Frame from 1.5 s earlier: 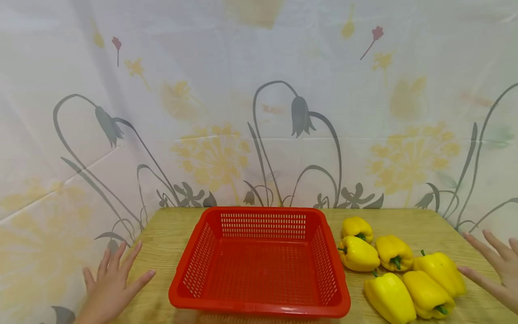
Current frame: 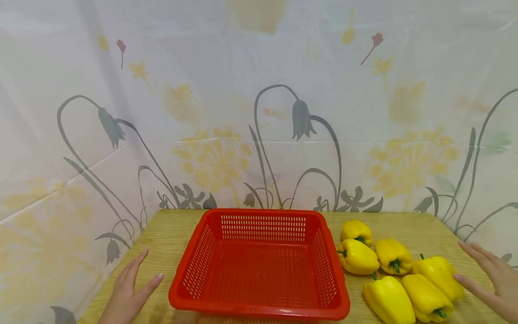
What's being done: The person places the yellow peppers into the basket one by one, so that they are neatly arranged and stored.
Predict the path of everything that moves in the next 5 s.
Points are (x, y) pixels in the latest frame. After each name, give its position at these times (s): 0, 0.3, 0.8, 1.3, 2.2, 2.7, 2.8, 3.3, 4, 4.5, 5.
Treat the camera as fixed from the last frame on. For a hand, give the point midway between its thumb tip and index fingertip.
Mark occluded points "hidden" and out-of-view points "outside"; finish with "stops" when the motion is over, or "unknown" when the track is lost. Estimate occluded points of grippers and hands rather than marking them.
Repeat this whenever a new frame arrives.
yellow bell pepper: (439, 276) (439, 276) (439, 276) (439, 276) (439, 276) (437, 274) (436, 275) (437, 276) (437, 274) (439, 264) (436, 254)
left hand: (159, 260) (164, 260) (174, 263) (181, 265) (185, 267) stops
right hand: (458, 252) (454, 255) (448, 258) (444, 257) (434, 263) (433, 270) (433, 270) (434, 274) (439, 274) (441, 262) (437, 254)

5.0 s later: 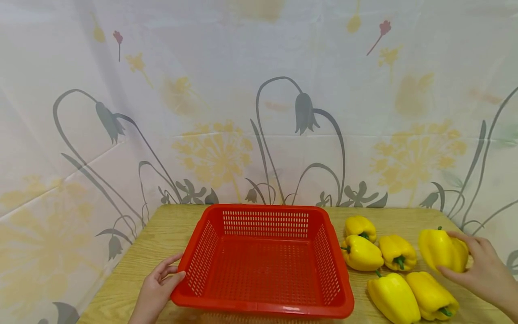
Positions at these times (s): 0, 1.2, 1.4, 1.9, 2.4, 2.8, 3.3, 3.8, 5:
yellow bell pepper: (443, 251) (411, 234) (405, 231) (389, 225) (366, 220) (352, 215) (336, 211) (321, 210) (288, 208)
right hand: (443, 250) (412, 231) (405, 229) (389, 222) (367, 217) (352, 214) (336, 211) (321, 209) (288, 208)

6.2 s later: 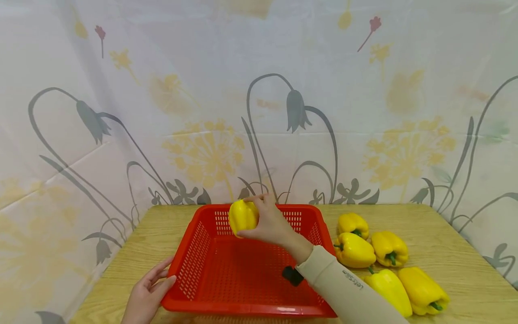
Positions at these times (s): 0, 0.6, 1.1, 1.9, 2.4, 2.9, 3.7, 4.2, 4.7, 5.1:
yellow bell pepper: (244, 218) (225, 229) (224, 242) (217, 245) stops
right hand: (242, 216) (225, 227) (224, 240) (225, 236) (217, 226) (221, 222) (250, 231) (270, 240) (306, 247) (323, 252)

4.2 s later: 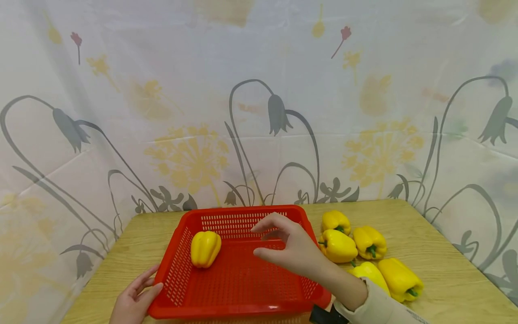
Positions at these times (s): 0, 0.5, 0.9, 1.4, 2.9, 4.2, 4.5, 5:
right hand: (256, 239) (291, 245) (307, 248) (326, 251) (377, 259) (390, 269) (392, 268) (401, 266)

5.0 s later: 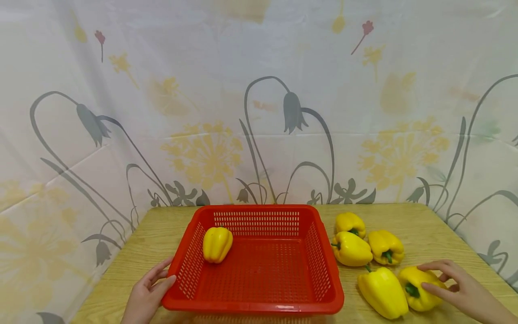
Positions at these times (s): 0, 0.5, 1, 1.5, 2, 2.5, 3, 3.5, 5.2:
yellow bell pepper: (421, 288) (426, 292) (427, 294) (429, 297) (428, 297) (426, 295) (428, 286) (428, 276) (398, 254)
right hand: (420, 274) (431, 278) (435, 276) (433, 282) (425, 289) (422, 288) (424, 280) (426, 269) (398, 254)

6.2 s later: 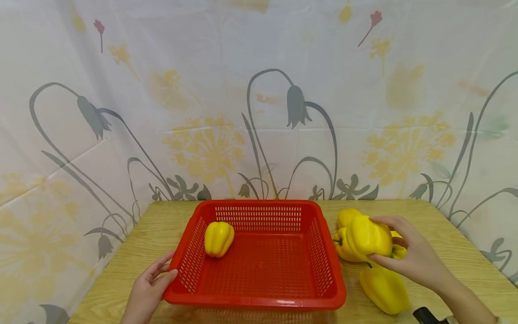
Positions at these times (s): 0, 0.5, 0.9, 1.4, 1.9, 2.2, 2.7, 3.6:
yellow bell pepper: (370, 238) (354, 233) (340, 231) (325, 226) (308, 221) (299, 220) (284, 217) (258, 220)
right hand: (370, 236) (355, 231) (342, 229) (325, 223) (309, 220) (299, 219) (283, 216) (257, 219)

